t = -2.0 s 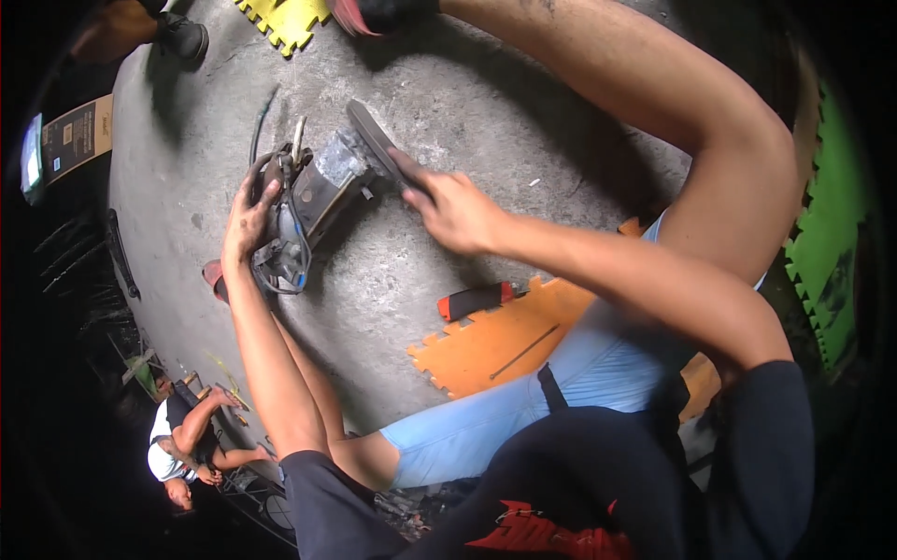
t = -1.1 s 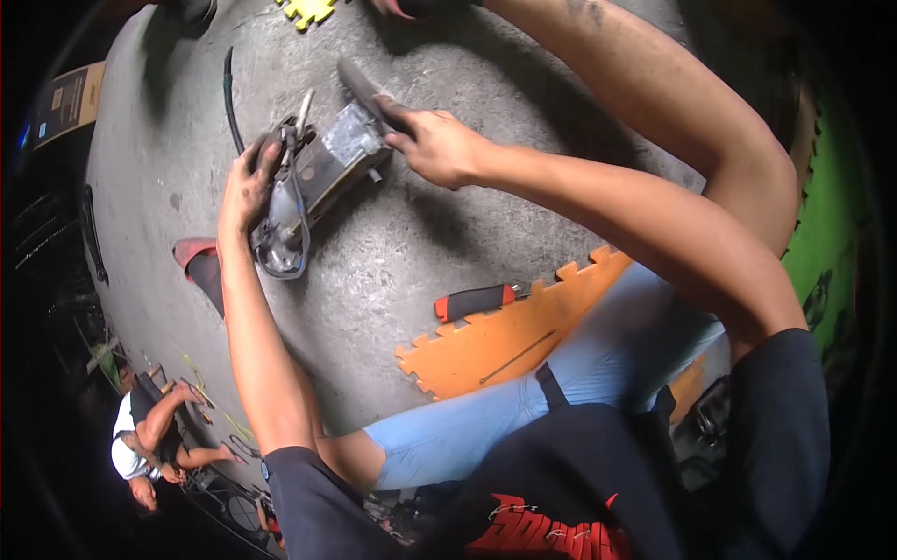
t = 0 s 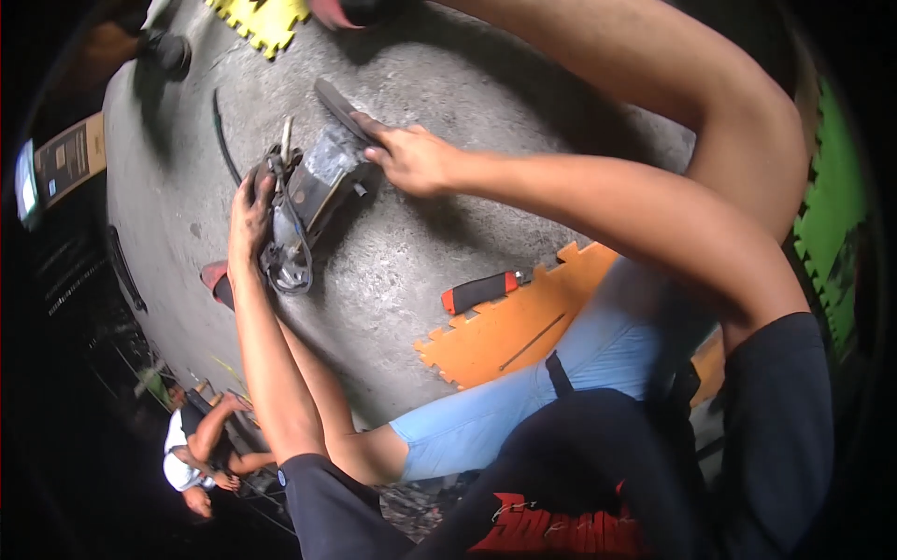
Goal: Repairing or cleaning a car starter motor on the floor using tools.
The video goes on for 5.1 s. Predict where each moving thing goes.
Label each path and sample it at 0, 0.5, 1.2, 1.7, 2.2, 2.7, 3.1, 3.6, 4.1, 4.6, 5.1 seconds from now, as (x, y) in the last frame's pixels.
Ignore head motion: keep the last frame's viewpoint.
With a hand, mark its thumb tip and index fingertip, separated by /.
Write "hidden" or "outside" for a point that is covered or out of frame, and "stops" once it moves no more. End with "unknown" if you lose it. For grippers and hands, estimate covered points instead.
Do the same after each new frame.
grey starter motor with cable: (304, 199) (299, 205) (309, 195) (313, 198) (318, 189) (318, 194) (322, 190) (340, 172) (358, 153) (354, 157) (350, 167)
black wire brush: (353, 118) (393, 102) (389, 148) (373, 128) (399, 78) (389, 151) (425, 152) (398, 124) (381, 135) (378, 138) (369, 140)
left hand: (270, 175)/(263, 164) (269, 177)/(255, 170) (274, 169)/(257, 165) (278, 171)/(259, 167) (282, 163)/(263, 158) (283, 166)/(265, 163) (244, 212)/(242, 201) (189, 249)/(191, 241) (167, 240)/(167, 233) (184, 239)/(181, 233) (179, 248)/(177, 244)
right hand: (366, 156)/(357, 116) (413, 139)/(419, 118) (407, 199)/(401, 138) (393, 169)/(381, 112) (423, 107)/(397, 58) (413, 203)/(404, 149) (476, 207)/(449, 158) (472, 92)/(412, 115) (440, 95)/(378, 127) (443, 90)/(385, 126) (435, 111)/(377, 129)

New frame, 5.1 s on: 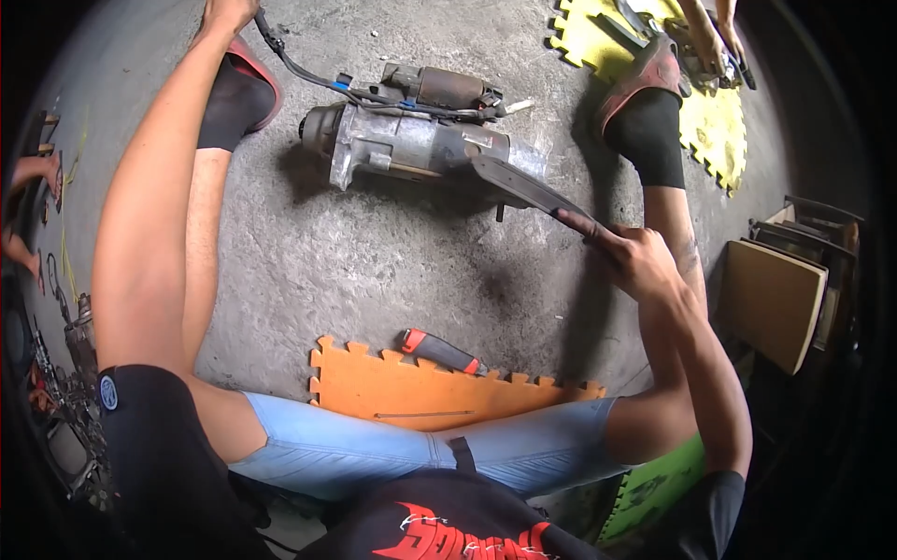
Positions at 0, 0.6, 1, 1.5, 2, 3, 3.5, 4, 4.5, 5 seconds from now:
grey starter motor with cable: (423, 144) (421, 140) (429, 138) (437, 137) (427, 143) (456, 140) (428, 127) (439, 141) (438, 141) (427, 179)
black wire brush: (540, 197) (446, 206) (424, 211) (376, 186) (350, 149) (350, 193) (412, 281) (335, 189) (462, 328) (502, 300)
left hand: outside outside outside outside (358, 74)/(364, 52) (346, 61)/(340, 57) (340, 63)/(333, 60) (346, 73)/(335, 64) (337, 97)/(346, 106) (317, 185)/(320, 189)
right hand: (592, 249)/(568, 212) (532, 259)/(504, 217) (518, 255)/(488, 212) (499, 225)/(463, 183) (449, 206)/(420, 147) (444, 236)/(424, 175) (516, 323)/(515, 268) (453, 243)/(435, 185) (519, 340)/(521, 293) (552, 315)/(543, 294)

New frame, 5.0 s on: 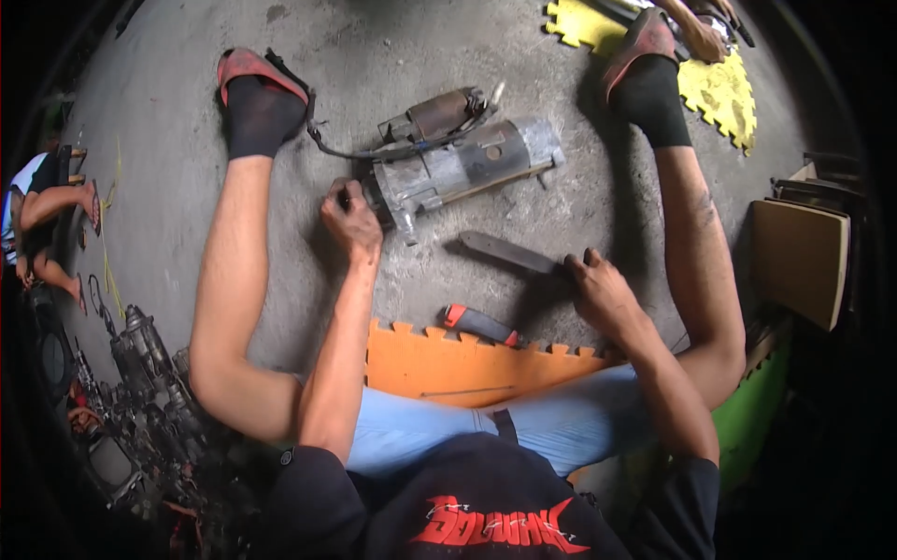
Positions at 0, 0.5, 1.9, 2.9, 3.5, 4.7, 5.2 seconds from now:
grey starter motor with cable: (451, 165) (468, 185) (464, 185) (472, 185) (470, 183) (461, 188) (461, 188)
black wire brush: (526, 258) (443, 292) stops
red and black utility knife: (482, 326) (482, 326) (528, 240) (539, 242) (540, 244) (512, 264) (519, 237)
left hand: (350, 180)/(353, 184) (358, 218)/(356, 223) (397, 131)/(397, 127) (401, 148)/(405, 141) (396, 150)/(402, 143) (527, 279)/(527, 275) (508, 253)/(541, 229)
right hand: (585, 285)/(574, 265) (512, 319)/(503, 288) (524, 231)/(518, 220) (552, 206)/(534, 209) (551, 206)/(538, 213) (526, 326)/(500, 302) (522, 273)/(520, 236)

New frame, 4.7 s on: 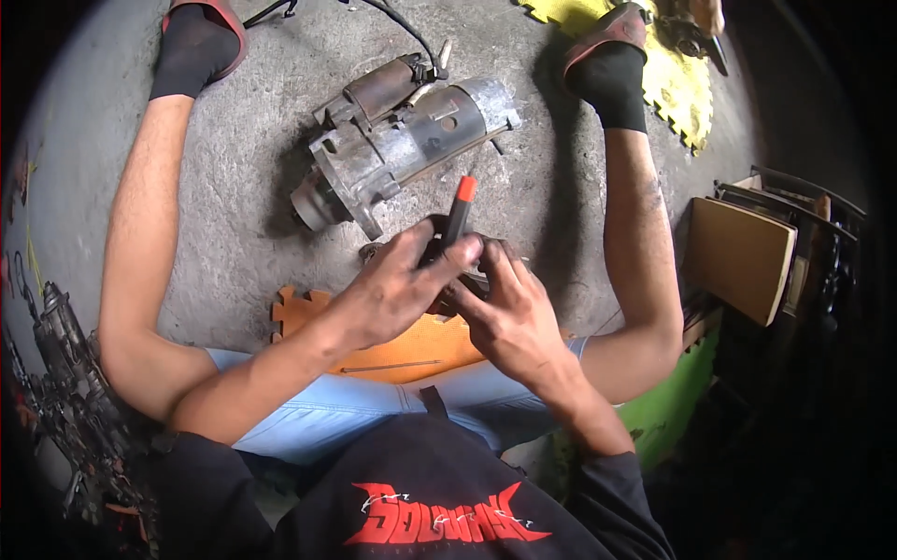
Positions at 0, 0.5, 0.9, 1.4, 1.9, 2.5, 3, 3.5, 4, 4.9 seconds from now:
red and black utility knife: (454, 231) (469, 202) (476, 204) (467, 187) (437, 129) (437, 115) (443, 123) (425, 120) (427, 108) (430, 111)
left hand: (475, 249)/(468, 244) (462, 216)/(493, 196) (459, 223)/(498, 204) (475, 201)/(474, 212) (400, 150)/(435, 143) (263, 101)/(293, 98) (319, 41)/(350, 60) (309, 64)/(351, 80) (290, 80)/(336, 88) (294, 89)/(341, 93)
right hand: (464, 300)/(438, 272) (468, 242)/(464, 202) (463, 258)/(472, 209) (475, 229)/(493, 177) (440, 164)/(440, 112) (438, 126)/(426, 96) (450, 148)/(444, 99) (429, 129)/(395, 106) (436, 124)/(416, 92) (435, 142)/(428, 100)

